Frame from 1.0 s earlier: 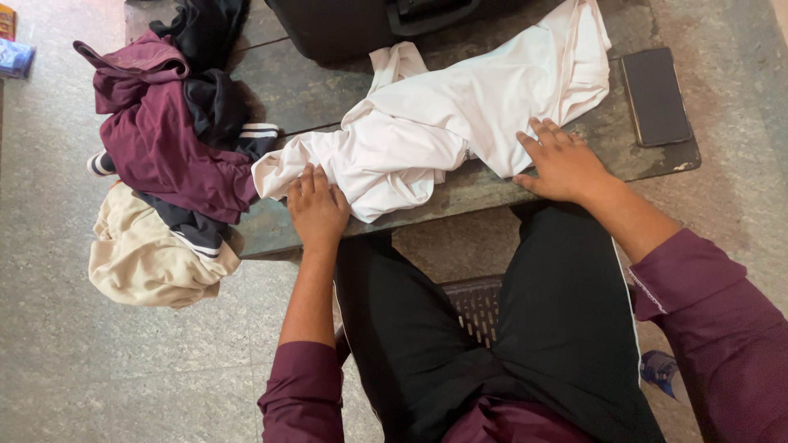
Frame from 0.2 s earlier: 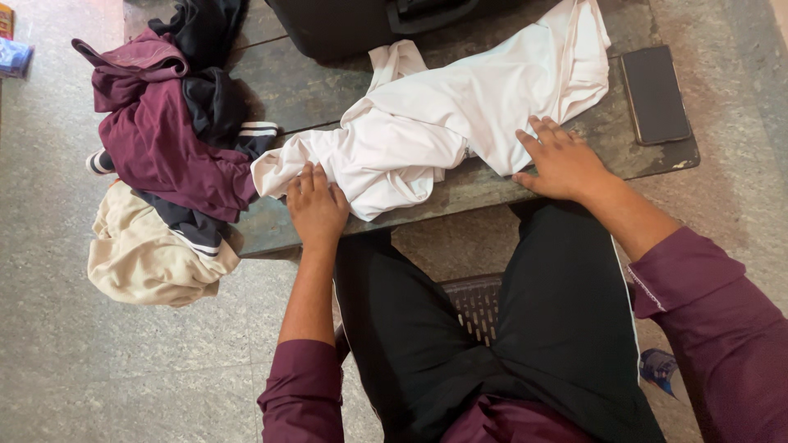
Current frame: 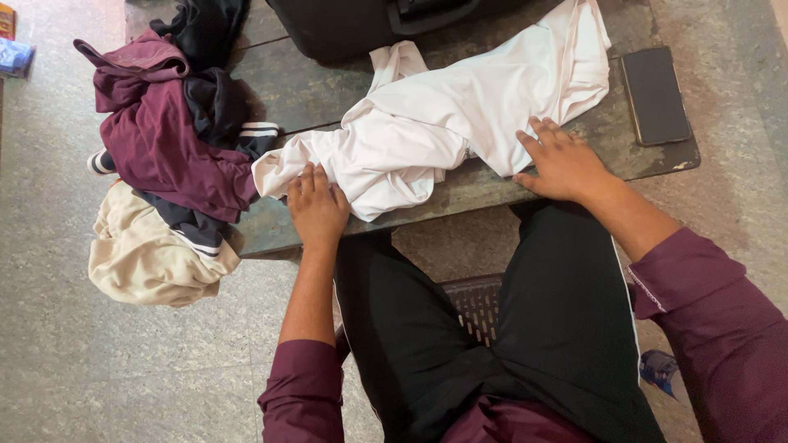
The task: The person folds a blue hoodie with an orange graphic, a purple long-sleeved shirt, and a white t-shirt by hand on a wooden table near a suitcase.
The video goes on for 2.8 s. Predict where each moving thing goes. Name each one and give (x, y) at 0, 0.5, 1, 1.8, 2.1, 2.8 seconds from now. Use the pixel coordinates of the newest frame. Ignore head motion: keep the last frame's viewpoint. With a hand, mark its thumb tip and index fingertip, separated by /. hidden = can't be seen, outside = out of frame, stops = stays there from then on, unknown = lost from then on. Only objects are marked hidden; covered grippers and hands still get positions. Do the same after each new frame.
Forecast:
white t-shirt: (446, 121) (446, 121) (446, 123) (446, 139) (451, 151) (436, 127)
left hand: (332, 186)/(319, 167) (332, 186)/(318, 169) (265, 177)/(258, 185) (304, 192)/(303, 179) (361, 226)/(371, 213) (329, 97)/(312, 71)
right hand: (519, 180)/(522, 132) (521, 181)/(523, 134) (575, 132)/(571, 140) (529, 173)/(539, 172) (544, 162)/(555, 166) (529, 126)/(540, 114)

